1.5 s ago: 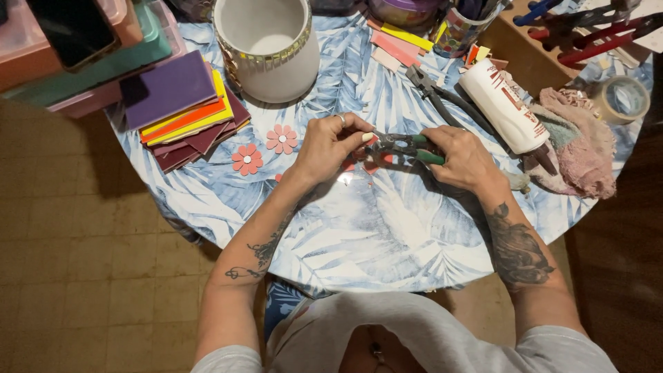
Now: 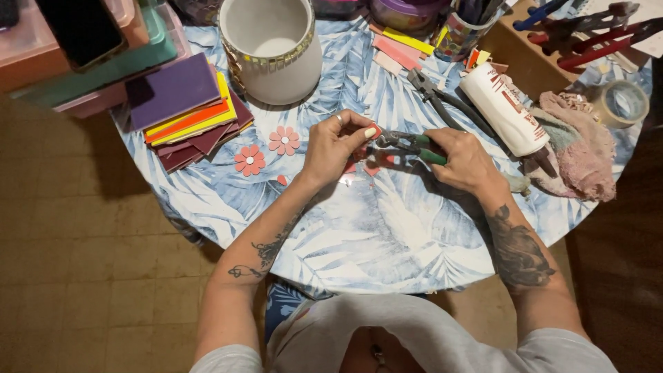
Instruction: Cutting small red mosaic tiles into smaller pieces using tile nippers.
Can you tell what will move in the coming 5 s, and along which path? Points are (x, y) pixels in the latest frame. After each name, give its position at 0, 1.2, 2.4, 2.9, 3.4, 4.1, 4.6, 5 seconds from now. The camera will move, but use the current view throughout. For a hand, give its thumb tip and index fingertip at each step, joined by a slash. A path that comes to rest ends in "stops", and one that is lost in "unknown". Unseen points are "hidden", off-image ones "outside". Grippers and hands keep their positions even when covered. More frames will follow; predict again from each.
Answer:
left hand: (371, 130)/(371, 122) (370, 137)/(374, 131) (370, 136)/(376, 132) (374, 137)/(371, 144) stops
right hand: (425, 154)/(421, 140) (427, 155)/(430, 149) (425, 158)/(423, 146) (427, 160)/(425, 151) (427, 160)/(424, 141) (425, 160)/(424, 148) (426, 162)/(427, 150) (423, 157)/(428, 152)

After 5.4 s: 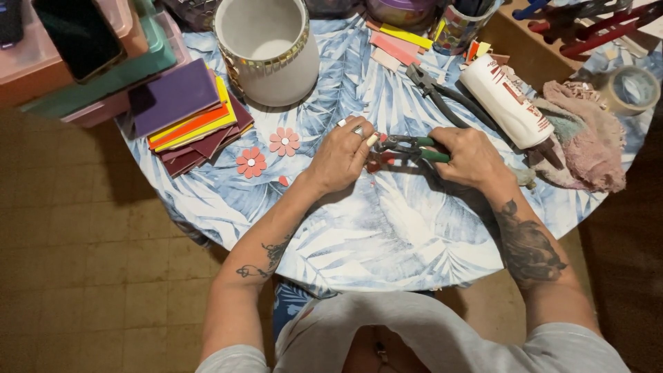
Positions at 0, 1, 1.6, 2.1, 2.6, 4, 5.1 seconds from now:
right hand: (425, 151)/(435, 151) (423, 155)/(423, 141) (425, 156)/(423, 143) (425, 154)/(424, 145) (424, 156)/(424, 141) (427, 158)/(421, 138) (425, 158)/(424, 146)

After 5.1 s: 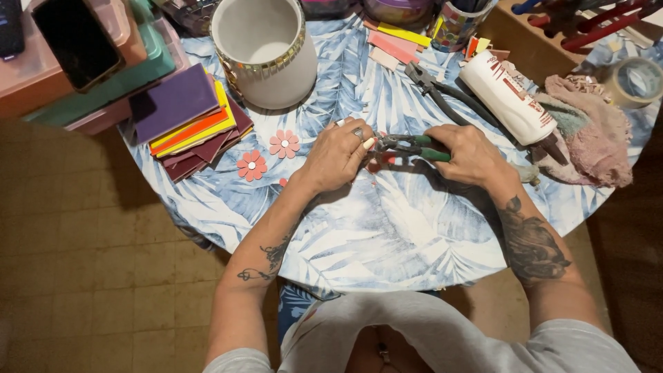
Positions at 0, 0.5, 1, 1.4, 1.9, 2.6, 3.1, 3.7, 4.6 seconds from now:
left hand: (371, 143)/(367, 149) (370, 143)/(367, 149) (371, 144)/(366, 150) (370, 144)/(366, 150) (370, 144)/(367, 150) (371, 145)/(367, 151) (370, 144)/(367, 152) (368, 136)/(365, 148) (361, 129)/(361, 143)
right hand: (425, 157)/(424, 145) (423, 156)/(424, 141) (423, 157)/(427, 146) (421, 154)/(425, 143) (422, 154)/(426, 146) (425, 156)/(426, 143) (423, 155)/(429, 147) (427, 153)/(425, 139) (417, 156)/(410, 139)

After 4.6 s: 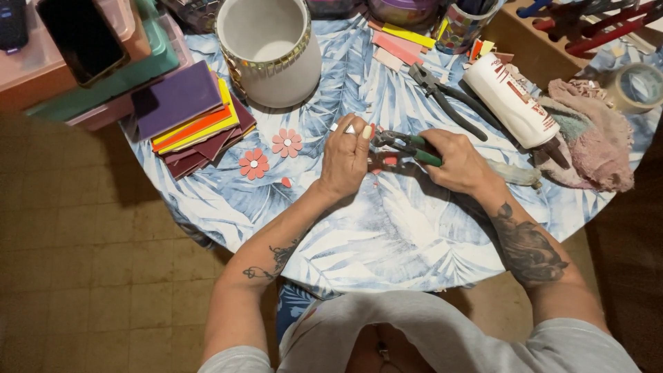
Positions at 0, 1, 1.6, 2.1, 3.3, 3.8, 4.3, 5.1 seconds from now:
green-handled tile nippers: (409, 146) (413, 138) (438, 108) (437, 108) (411, 141) stops
small red tile, petal piece: (373, 130) (372, 129) (363, 117) (364, 115) (375, 128) stops
left hand: (366, 129)/(366, 143) (366, 127)/(365, 141) (353, 116)/(367, 106) (353, 128)/(365, 103) (371, 121)/(370, 115) (370, 119)/(369, 114) (370, 128)/(371, 135) (367, 124)/(368, 137)
right hand: (420, 157)/(414, 140) (426, 153)/(422, 139) (430, 131)/(420, 136) (428, 132)/(419, 138) (419, 153)/(419, 134) stops

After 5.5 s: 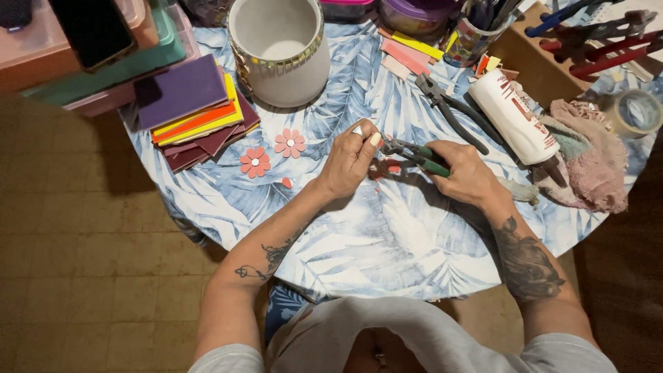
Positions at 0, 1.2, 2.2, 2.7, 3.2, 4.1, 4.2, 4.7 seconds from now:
green-handled tile nippers: (415, 154) (417, 159) (417, 159) (444, 124) (439, 131) (436, 128) (435, 128) (442, 130)
small red tile, petal piece: (380, 142) (381, 148) (379, 149) (377, 138) (372, 142) (372, 136) (366, 133) (259, 203)
left hand: (374, 133)/(375, 147) (378, 141)/(375, 153) (377, 139)/(375, 151) (371, 130)/(384, 127) (354, 112)/(386, 132) (368, 132)/(375, 125) (362, 129)/(371, 122) (259, 197)/(257, 198)
right hand: (424, 167)/(421, 151) (425, 171)/(419, 151) (427, 170)/(422, 158) (437, 150)/(435, 142) (434, 148)/(432, 141) (433, 152)/(431, 142) (430, 151)/(430, 144) (432, 153)/(435, 152)

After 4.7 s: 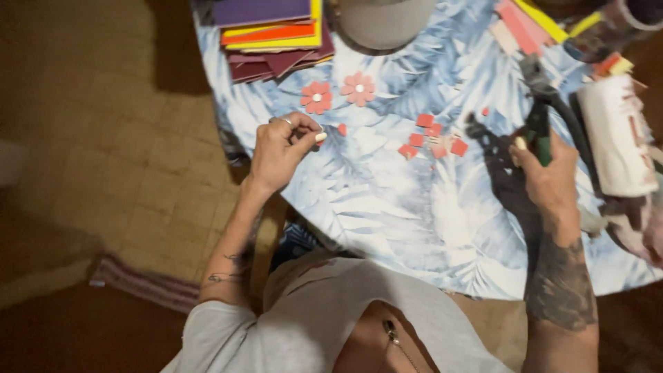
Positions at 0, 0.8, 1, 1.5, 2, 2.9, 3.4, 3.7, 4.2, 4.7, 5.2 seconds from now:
green-handled tile nippers: (539, 124) (535, 123) (536, 124) (534, 121) (531, 120) (532, 121) (601, 109) (600, 106) (574, 104) (570, 106) (525, 128)
small red tile, petal piece: (319, 141) (332, 145) (338, 143) (326, 135) (330, 139) (336, 136) (344, 134) stops
small red square tile: (459, 147) (459, 147) (459, 147) (459, 147) (459, 147) (459, 147) (459, 147) (459, 147) (458, 125) (456, 99) (454, 100)
left hand: (322, 134)/(319, 135) (334, 156)/(321, 140) (332, 153)/(328, 144) (316, 138)/(326, 141) (322, 146)/(323, 133) (332, 145)/(324, 133) (410, 208)/(412, 214) (430, 190)/(434, 184) (473, 145)/(469, 146) (471, 96)/(474, 91) (466, 99)/(464, 89)
right hand: (515, 147)/(518, 146) (512, 141)/(512, 148) (513, 140)/(512, 145) (513, 146)/(514, 149) (510, 146)/(514, 151) (511, 144)/(511, 149) (573, 121)/(551, 126) (564, 130)/(562, 126) (542, 133)/(551, 116) (536, 135)/(544, 120) (523, 148)/(526, 134)

